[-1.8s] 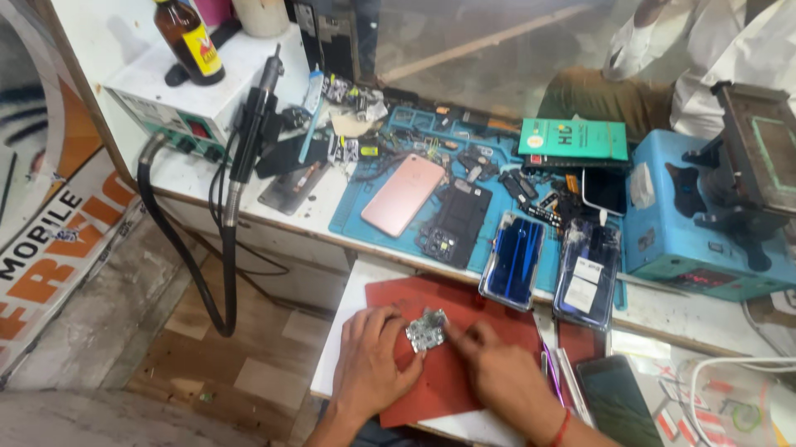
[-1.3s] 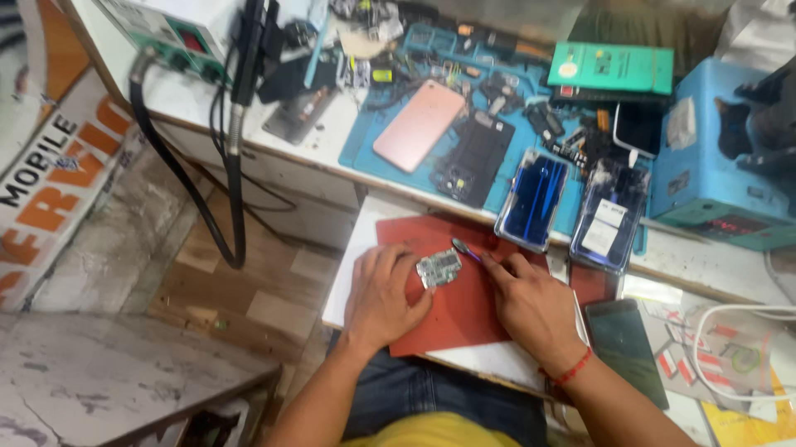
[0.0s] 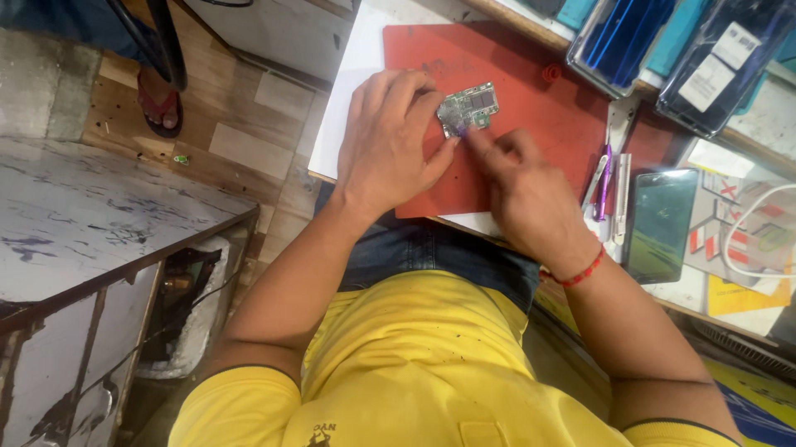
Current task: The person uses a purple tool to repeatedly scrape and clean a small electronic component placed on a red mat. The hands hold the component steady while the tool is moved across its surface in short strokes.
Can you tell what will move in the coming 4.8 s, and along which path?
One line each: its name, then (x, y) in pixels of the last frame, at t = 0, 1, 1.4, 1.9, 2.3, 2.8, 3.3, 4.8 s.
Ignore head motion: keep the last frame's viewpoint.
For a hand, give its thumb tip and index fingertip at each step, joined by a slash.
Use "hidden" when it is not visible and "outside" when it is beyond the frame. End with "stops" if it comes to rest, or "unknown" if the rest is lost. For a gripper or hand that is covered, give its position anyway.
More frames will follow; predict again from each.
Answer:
purple toothbrush: (463, 128) (476, 108) (461, 133) (471, 122) (470, 114) (462, 120) (476, 119) (467, 129)
left hand: (450, 142)/(439, 98) (446, 141)/(431, 94) (436, 145)/(420, 97) (444, 153)/(424, 110) (450, 147)/(434, 104) (442, 150)/(425, 110) (446, 148)/(432, 107) (446, 152)/(432, 107)
right hand: (508, 162)/(477, 115) (516, 162)/(479, 113) (513, 183)/(477, 127) (522, 173)/(490, 118) (510, 169)/(478, 120) (505, 164)/(469, 120) (512, 163)/(480, 114) (515, 170)/(481, 120)

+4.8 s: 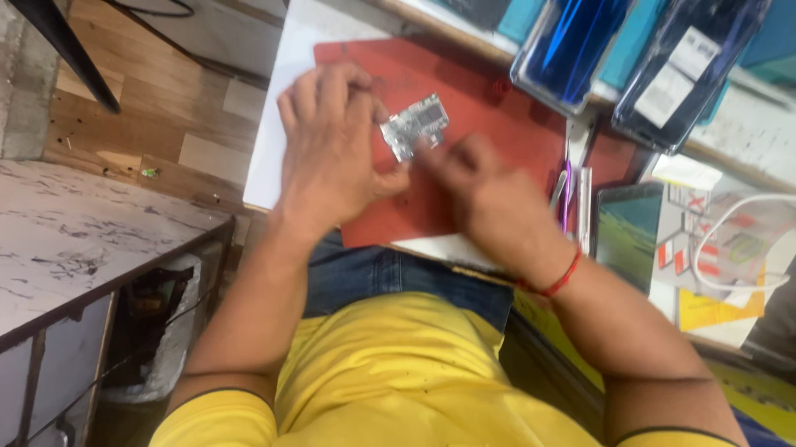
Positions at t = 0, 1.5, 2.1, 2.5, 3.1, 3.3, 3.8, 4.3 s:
purple toothbrush: (418, 142) (417, 133) (425, 133) (414, 131) (440, 110) (414, 138) (433, 138) (420, 129)
left hand: (399, 166)/(377, 122) (406, 156)/(387, 115) (400, 162)/(382, 125) (402, 161)/(385, 102) (401, 160)/(381, 121) (401, 159)/(383, 120) (402, 158)/(384, 114) (406, 153)/(385, 112)
right hand: (470, 181)/(431, 132) (475, 177)/(431, 131) (473, 182)/(429, 137) (473, 183)/(434, 130) (478, 179)/(442, 132) (470, 179)/(426, 134) (478, 166)/(431, 118) (479, 172)/(439, 127)

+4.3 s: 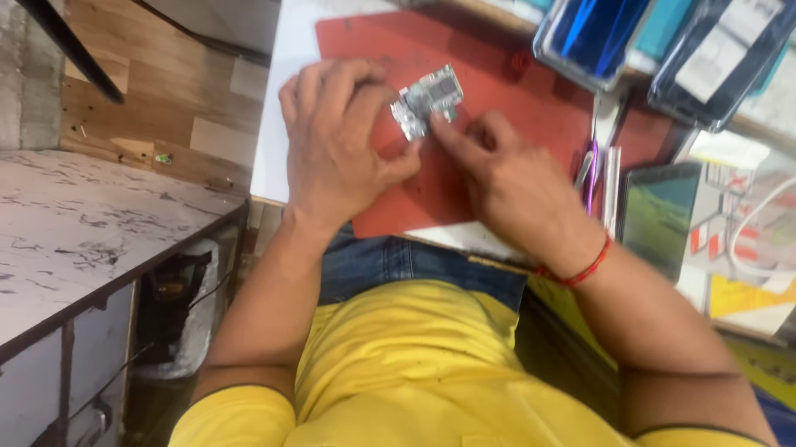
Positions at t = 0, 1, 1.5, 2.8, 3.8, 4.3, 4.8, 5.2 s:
small phone circuit board: (427, 101) (431, 106) (431, 108) (435, 108) (422, 112) (423, 121) (419, 107) (421, 115)
purple toothbrush: (429, 115) (418, 115) (421, 141) (430, 123) (433, 116) (444, 111) (440, 117) (444, 96)
left hand: (415, 141)/(392, 97) (412, 148)/(393, 91) (413, 144)/(394, 88) (410, 149)/(393, 100) (401, 154)/(382, 120) (400, 159)/(383, 121) (403, 148)/(382, 103) (400, 156)/(379, 123)
right hand: (492, 161)/(451, 113) (480, 162)/(436, 110) (471, 176)/(427, 122) (485, 169)/(444, 117) (487, 163)/(448, 111) (484, 153)/(444, 103) (483, 154)/(439, 97) (486, 157)/(450, 110)

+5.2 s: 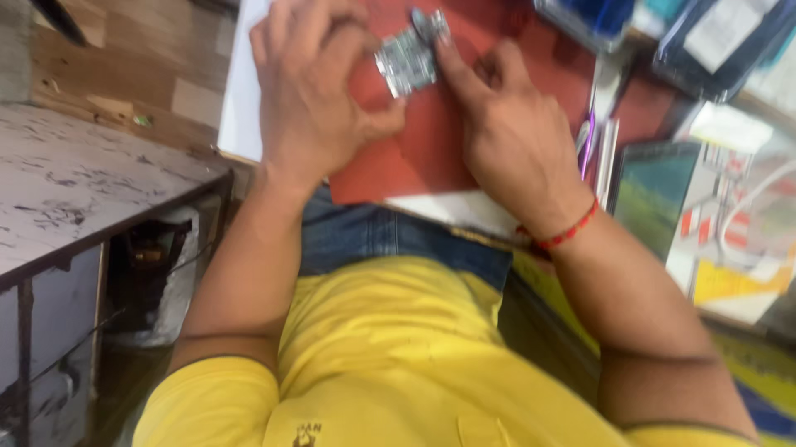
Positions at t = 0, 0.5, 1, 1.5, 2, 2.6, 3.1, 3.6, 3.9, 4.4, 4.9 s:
small phone circuit board: (409, 57) (416, 62) (413, 65) (420, 63) (418, 58) (412, 63) (410, 75) (409, 71) (412, 71) (417, 69) (417, 78)
purple toothbrush: (434, 36) (455, 42) (448, 40) (435, 58) (410, 81) (407, 82) (418, 90) (421, 72) (437, 42) (429, 79) (439, 67)
left hand: (387, 107)/(362, 66) (390, 113)/(363, 72) (388, 113)/(364, 78) (394, 111)/(367, 76) (399, 105)/(373, 54) (395, 101)/(373, 46) (397, 109)/(376, 50) (399, 107)/(367, 56) stops
right hand: (481, 107)/(441, 52) (484, 112)/(445, 52) (482, 123)/(441, 61) (479, 125)/(428, 57) (473, 122)/(429, 64) (471, 132)/(426, 74) (465, 137)/(417, 67) (471, 122)/(437, 63) (485, 118)/(442, 58) (486, 125)/(437, 67) (478, 135)/(438, 61)

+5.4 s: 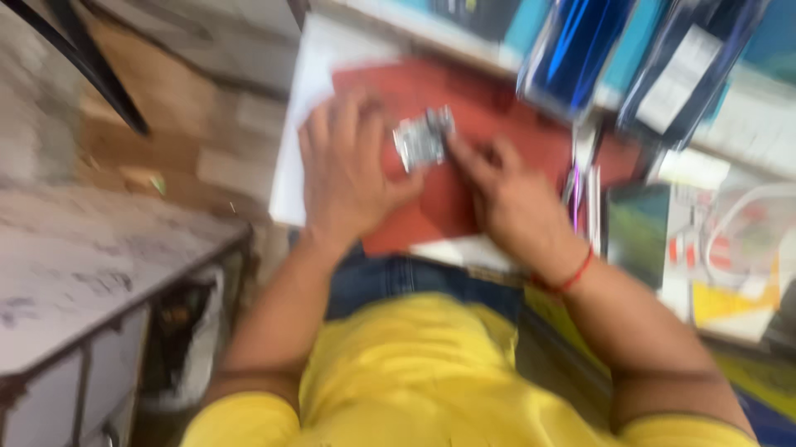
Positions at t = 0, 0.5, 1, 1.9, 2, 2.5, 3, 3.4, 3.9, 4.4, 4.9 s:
small phone circuit board: (423, 140) (447, 138) (439, 151) (445, 130) stops
purple toothbrush: (443, 133) (442, 152) (435, 162) (437, 143) (432, 152) (444, 156) (441, 165) (439, 157) stops
left hand: (421, 171)/(389, 123) (436, 172)/(413, 127) (433, 170)/(413, 125) (433, 161)/(416, 133) (436, 164)/(414, 135) (440, 166)/(418, 142) (437, 165)/(429, 140) (436, 161)/(425, 139) stops
right hand: (484, 187)/(452, 135) (501, 192)/(463, 139) (485, 193)/(441, 144) (487, 194)/(447, 144) (488, 192)/(447, 143) (481, 182)/(462, 150) (476, 186)/(464, 166) (476, 183)/(464, 159) stops

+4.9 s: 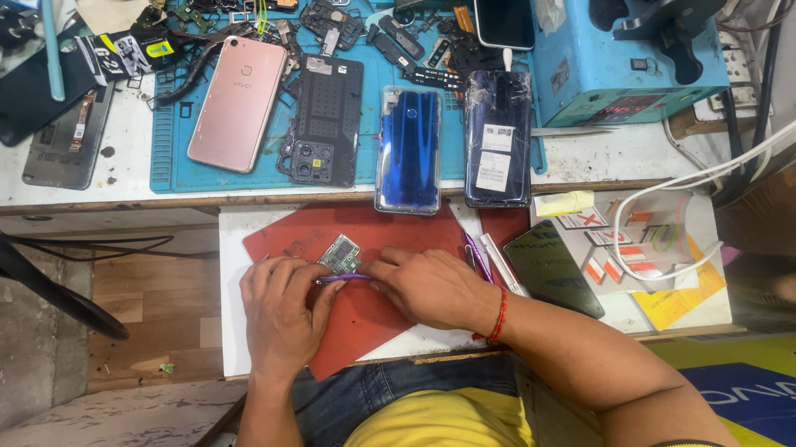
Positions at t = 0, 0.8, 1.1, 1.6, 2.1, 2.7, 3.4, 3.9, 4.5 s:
small phone circuit board: (340, 257) (337, 257) (335, 262) (333, 257) (320, 281) (319, 257) (332, 253) (331, 259) (335, 267)
purple toothbrush: (346, 277) (343, 277) (361, 264) (349, 255) (330, 273) (348, 236) (333, 272) (355, 236) (351, 253)
left hand: (340, 283)/(325, 271) (337, 284)/(317, 273) (344, 284)/(310, 258) (342, 279)/(314, 252) (339, 276)/(305, 253) (333, 281)/(298, 255) (335, 271)/(303, 253) (335, 282)/(301, 270) (340, 291)/(306, 270)
right hand: (381, 288)/(365, 267) (382, 286)/(368, 267) (386, 283)/(356, 256) (375, 264)/(349, 246) (376, 273)/(318, 251) (389, 262)/(348, 241) (384, 269)/(336, 254) (402, 268)/(361, 233) (392, 294)/(354, 265)

